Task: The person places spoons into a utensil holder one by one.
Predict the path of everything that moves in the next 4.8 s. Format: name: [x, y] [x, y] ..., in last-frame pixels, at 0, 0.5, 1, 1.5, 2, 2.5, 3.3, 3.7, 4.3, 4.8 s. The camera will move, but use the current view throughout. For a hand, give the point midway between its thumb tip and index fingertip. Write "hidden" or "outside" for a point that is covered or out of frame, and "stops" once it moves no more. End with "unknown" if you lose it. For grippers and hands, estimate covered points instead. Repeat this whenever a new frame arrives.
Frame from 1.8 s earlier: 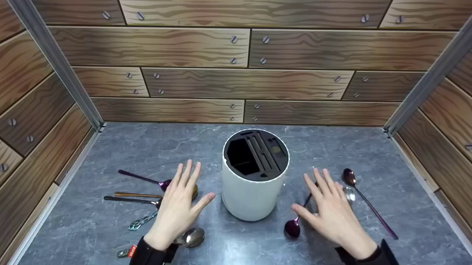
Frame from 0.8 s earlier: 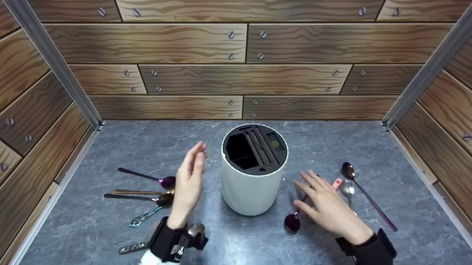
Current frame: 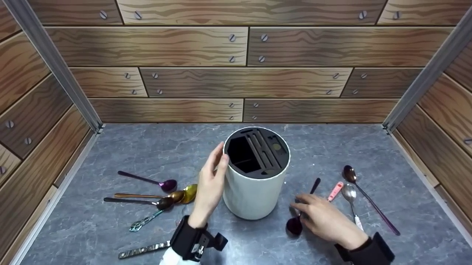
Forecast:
dark purple spoon: [305, 205] [304, 205] [304, 205] [302, 196] [322, 182] [326, 181] [325, 146] [287, 126] [250, 127] [243, 139]
right hand: [301, 212] [301, 215] [300, 213] [300, 199] [327, 177] [335, 175] [337, 137] [298, 117] [257, 119] [249, 132]

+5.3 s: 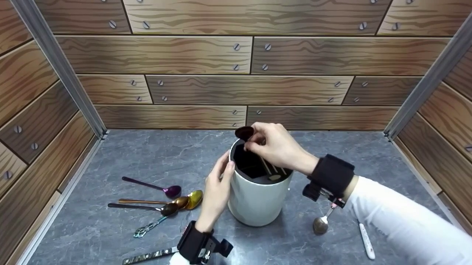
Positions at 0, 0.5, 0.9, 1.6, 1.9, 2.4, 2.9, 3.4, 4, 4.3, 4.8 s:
right hand: [252, 146] [252, 152] [250, 156] [249, 155] [251, 149] [267, 143] [293, 157] [310, 182] [324, 209] [326, 214] [325, 217]

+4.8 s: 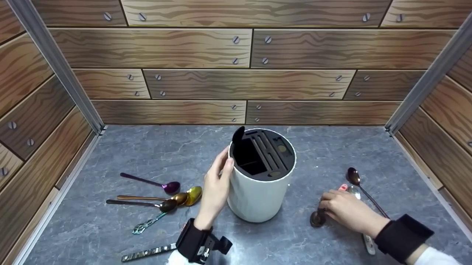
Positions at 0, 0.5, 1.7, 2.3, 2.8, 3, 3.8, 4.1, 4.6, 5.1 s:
pink-handled spoon: [330, 206] [321, 199] [330, 172] [326, 174] [287, 140] [266, 136] [252, 145] [251, 149] [249, 155] [246, 161]
right hand: [325, 212] [323, 204] [338, 170] [334, 170] [297, 136] [278, 130] [258, 143] [257, 149] [254, 155] [252, 160]

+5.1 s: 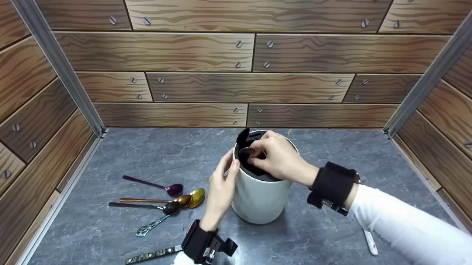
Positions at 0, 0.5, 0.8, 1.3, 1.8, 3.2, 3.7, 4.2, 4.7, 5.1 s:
white-handled spoon: [366, 231] [366, 231] [366, 231] [366, 231] [366, 231] [366, 231] [366, 231] [372, 216] [374, 217] [369, 216]
right hand: [256, 162] [256, 163] [255, 161] [263, 151] [304, 156] [361, 189] [363, 204] [360, 213] [361, 215] [355, 215]

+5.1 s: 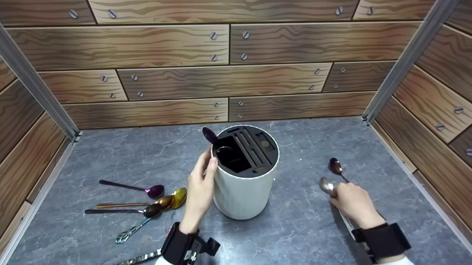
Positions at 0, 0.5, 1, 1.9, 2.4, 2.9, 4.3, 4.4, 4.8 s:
white-handled spoon: [340, 208] [332, 204] [326, 195] [324, 174] [321, 173] [314, 159] [236, 126] [235, 129] [233, 138]
right hand: [337, 203] [329, 205] [322, 195] [325, 173] [324, 172] [321, 155] [243, 121] [243, 124] [240, 135]

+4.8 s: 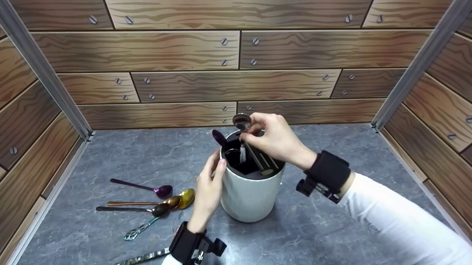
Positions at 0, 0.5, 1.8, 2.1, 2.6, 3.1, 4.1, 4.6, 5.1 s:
white-handled spoon: [243, 140] [241, 148] [237, 158] [236, 159] [235, 159] [234, 161] stops
right hand: [248, 138] [248, 147] [243, 156] [241, 157] [241, 159] [241, 159] [313, 147] [343, 169] [354, 187]

